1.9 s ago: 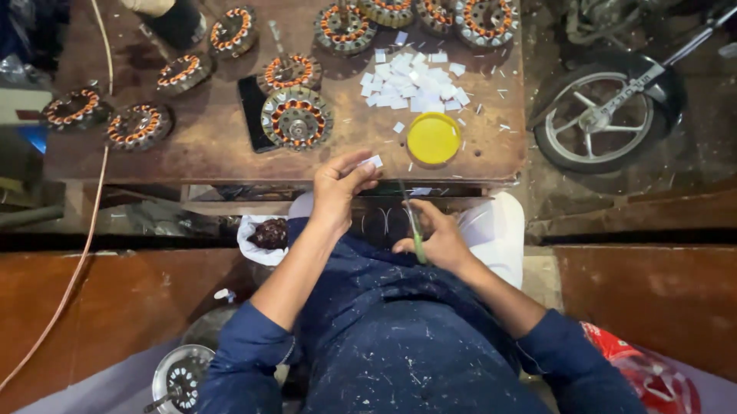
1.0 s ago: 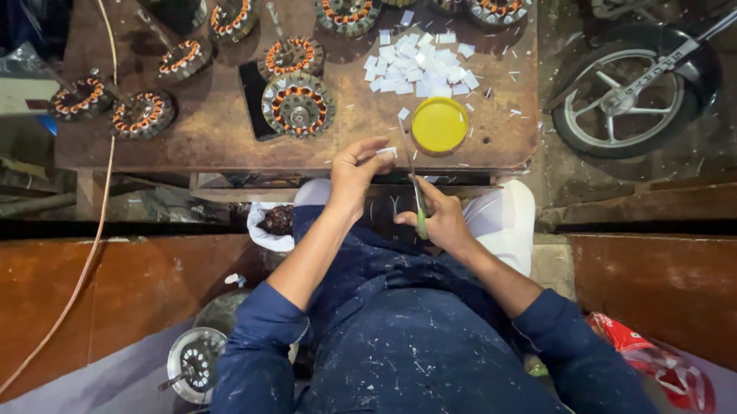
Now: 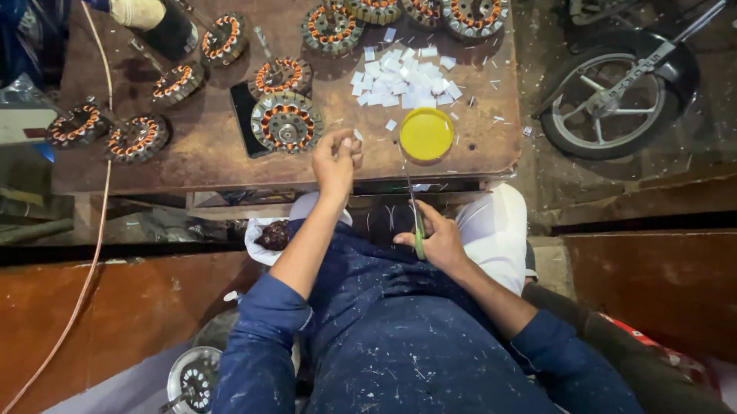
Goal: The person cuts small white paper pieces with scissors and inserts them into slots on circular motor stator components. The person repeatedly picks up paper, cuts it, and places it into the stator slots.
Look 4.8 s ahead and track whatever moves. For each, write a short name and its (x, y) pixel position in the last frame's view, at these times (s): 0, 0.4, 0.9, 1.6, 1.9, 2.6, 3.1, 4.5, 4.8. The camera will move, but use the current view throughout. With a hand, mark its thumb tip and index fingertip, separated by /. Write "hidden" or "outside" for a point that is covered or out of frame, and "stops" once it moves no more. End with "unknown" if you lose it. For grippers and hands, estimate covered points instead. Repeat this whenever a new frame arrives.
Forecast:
green-handled scissors: (413, 209) (413, 207) (400, 206) (418, 203) (453, 193) (465, 209) (463, 206) (403, 199) (403, 198)
small white paper piece: hidden hidden hidden hidden hidden hidden (399, 60) (376, 168) (377, 165)
left hand: (349, 139)/(352, 133) (359, 145)/(356, 136) (379, 170)/(382, 160) (380, 157)/(382, 148) (392, 113)/(387, 95) (399, 88)/(405, 80) (404, 70)/(401, 63) (385, 170)/(389, 161) (385, 168)/(388, 159)
right hand: (398, 240)/(412, 202) (396, 237)/(411, 199) (385, 241)/(394, 191) (398, 227)/(409, 190) (432, 228)/(446, 191) (441, 239)/(459, 205) (436, 236)/(454, 205) (387, 240)/(396, 184) (386, 234)/(397, 185)

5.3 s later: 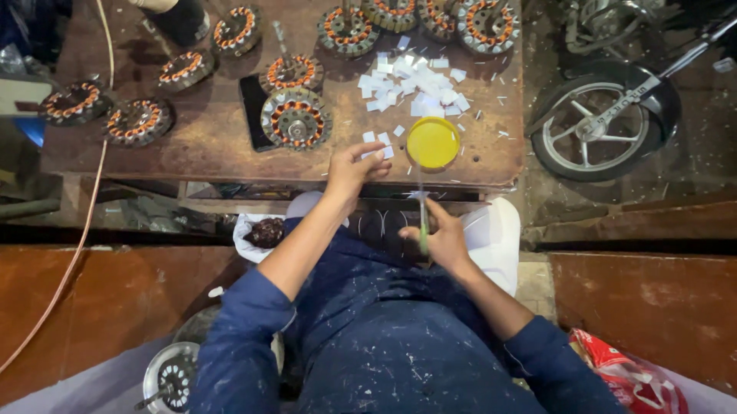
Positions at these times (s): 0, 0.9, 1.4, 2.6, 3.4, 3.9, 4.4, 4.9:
green-handled scissors: (423, 207) (405, 198) (405, 206) (402, 203) (406, 205) (398, 194) (448, 199) (471, 225)
small white paper piece: (378, 153) (385, 166) (385, 156) (375, 162) (379, 156) (383, 163) hidden hidden
left hand: (380, 155)/(383, 146) (386, 165)/(391, 156) (383, 161)/(385, 150) (384, 163)/(384, 153) (376, 161)/(376, 146) (382, 166)/(384, 156) (402, 119)/(397, 100) (413, 103)/(425, 91)
right hand: (402, 233)/(417, 196) (390, 231)/(399, 190) (388, 237)/(403, 194) (386, 240)/(402, 195) (386, 238)/(403, 198) (377, 229)/(393, 182) (424, 229)/(440, 198) (445, 252)/(465, 223)

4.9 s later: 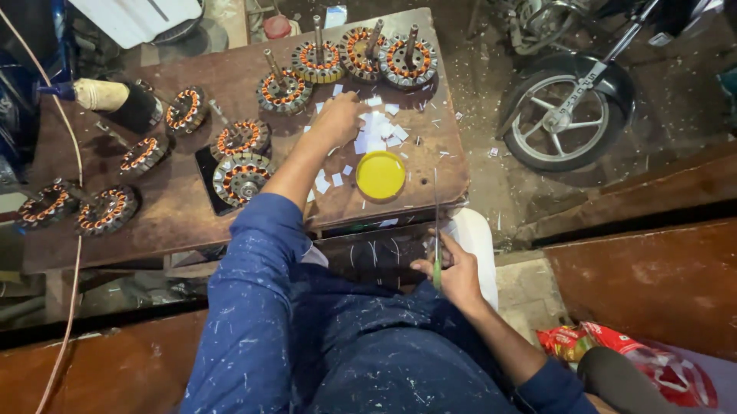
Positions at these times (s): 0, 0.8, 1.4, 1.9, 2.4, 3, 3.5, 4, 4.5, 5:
green-handled scissors: (436, 232) (431, 233) (407, 232) (369, 227) (373, 229) (361, 225) (365, 223) (376, 227) (363, 228) (363, 222)
small white paper piece: hidden (361, 113) (351, 155) (340, 195) (335, 195) (339, 190) (342, 190) (333, 197) (340, 190) (344, 193)
left hand: (359, 126)/(369, 112) (362, 117)/(366, 105) (347, 142)/(350, 129) (343, 197)/(346, 184) (337, 197)/(340, 184) (337, 192)/(338, 182) (339, 193)/(341, 183) (332, 182)/(331, 177) (338, 193)/(340, 183) (342, 194)/(341, 181)
right hand: (416, 265)/(432, 231) (409, 266)/(425, 233) (390, 267)/(403, 233) (353, 264)/(359, 216) (357, 257)/(365, 218) (350, 262)/(358, 218) (350, 252)/(358, 217) (362, 260)/(373, 224) (350, 263)/(359, 218) (350, 254)/(359, 214)

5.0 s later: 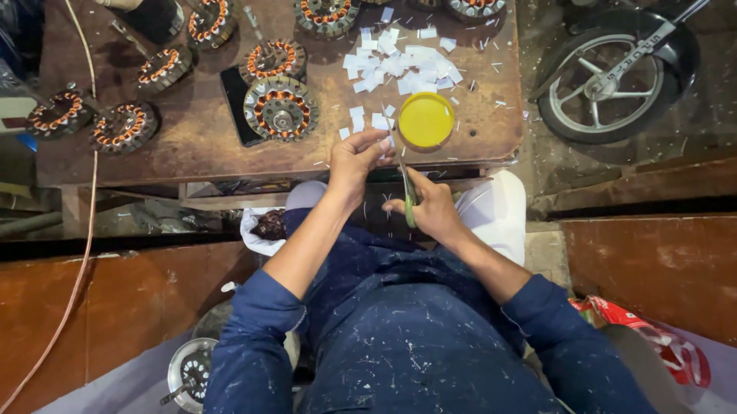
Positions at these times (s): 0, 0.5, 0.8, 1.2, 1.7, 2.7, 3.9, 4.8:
green-handled scissors: (404, 176) (412, 189) (404, 180) (409, 180) (465, 190) (463, 198) (405, 190) (409, 188)
small white paper piece: hidden hidden hidden hidden hidden (428, 93) (388, 155) (389, 154)
left hand: (385, 143)/(385, 130) (378, 134)/(369, 109) (385, 145)/(373, 115) (386, 140)/(372, 111) (422, 96)/(415, 82) (432, 101)/(422, 87) (386, 160)/(388, 146) (389, 161)/(391, 154)
right hand: (386, 206)/(399, 167) (392, 216)/(408, 176) (385, 217)/(399, 170) (391, 209)/(404, 171) (439, 218)/(457, 185) (437, 228)/(454, 198) (384, 226)/(398, 173) (391, 228)/(405, 175)

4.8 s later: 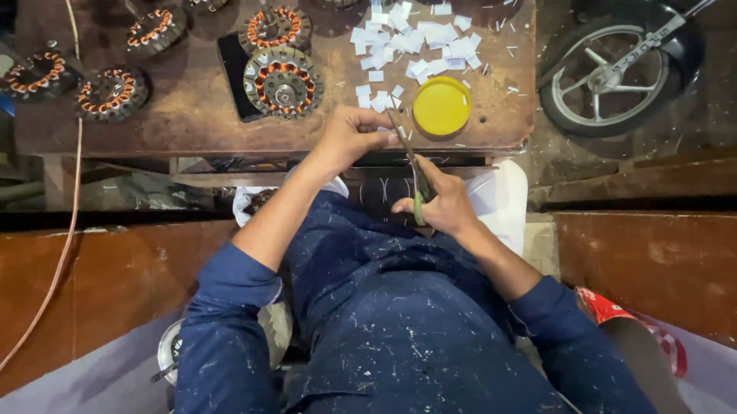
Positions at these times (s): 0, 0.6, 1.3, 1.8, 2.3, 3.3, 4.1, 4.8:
green-handled scissors: (413, 168) (469, 168) (486, 176) (473, 177) (423, 182) (436, 156) (416, 178) (420, 165)
small white paper piece: hidden hidden (434, 49) (414, 29) (374, 120) (379, 111) (386, 112) (400, 121)
left hand: (394, 138)/(397, 132) (411, 72)/(407, 58) (435, 57)/(430, 44) (417, 26)/(419, 15) (378, 107)/(383, 96) (380, 108)/(382, 93) (383, 110)/(385, 101) (400, 121)/(402, 113)
right hand: (392, 208)/(409, 154) (437, 199)/(462, 161) (450, 209)/(475, 176) (443, 208)/(464, 175) (402, 208)/(417, 171) (409, 190)/(425, 159) (391, 200)/(408, 162) (393, 190)/(407, 151)

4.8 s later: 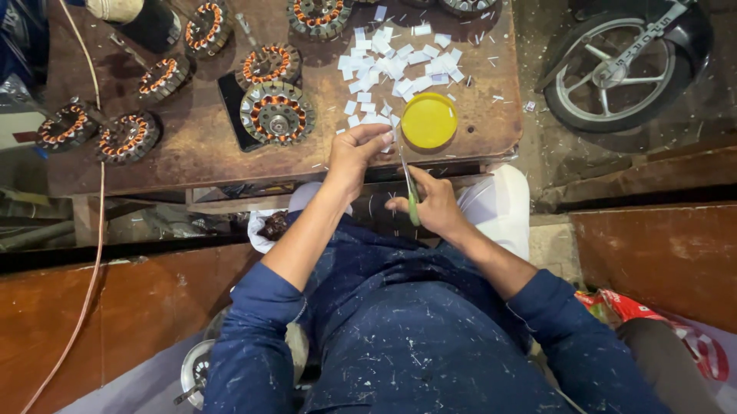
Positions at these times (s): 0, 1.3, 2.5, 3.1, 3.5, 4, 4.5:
green-handled scissors: (408, 178) (416, 170) (497, 122) stops
copper-wound motor stator: (278, 113) (278, 113) (271, 110) (302, 105) (303, 125) (303, 125) (317, 127)
small white paper piece: (388, 138) (374, 127) hidden hidden hidden hidden hidden
small white paper piece: hidden hidden hidden (390, 91) (326, 108) (306, 101) (291, 120)
left hand: (388, 137)/(390, 130) (374, 130)/(367, 103) (289, 101)/(275, 86) (279, 89)/(278, 81) (321, 112)/(316, 105) (293, 105)/(303, 93) (296, 115)/(302, 108)
right hand: (387, 204)/(397, 165) (395, 199)/(412, 163) (425, 97)/(427, 84) (398, 100)/(392, 94) (332, 110)/(326, 99) (304, 110)/(306, 102) (304, 132)/(300, 125)

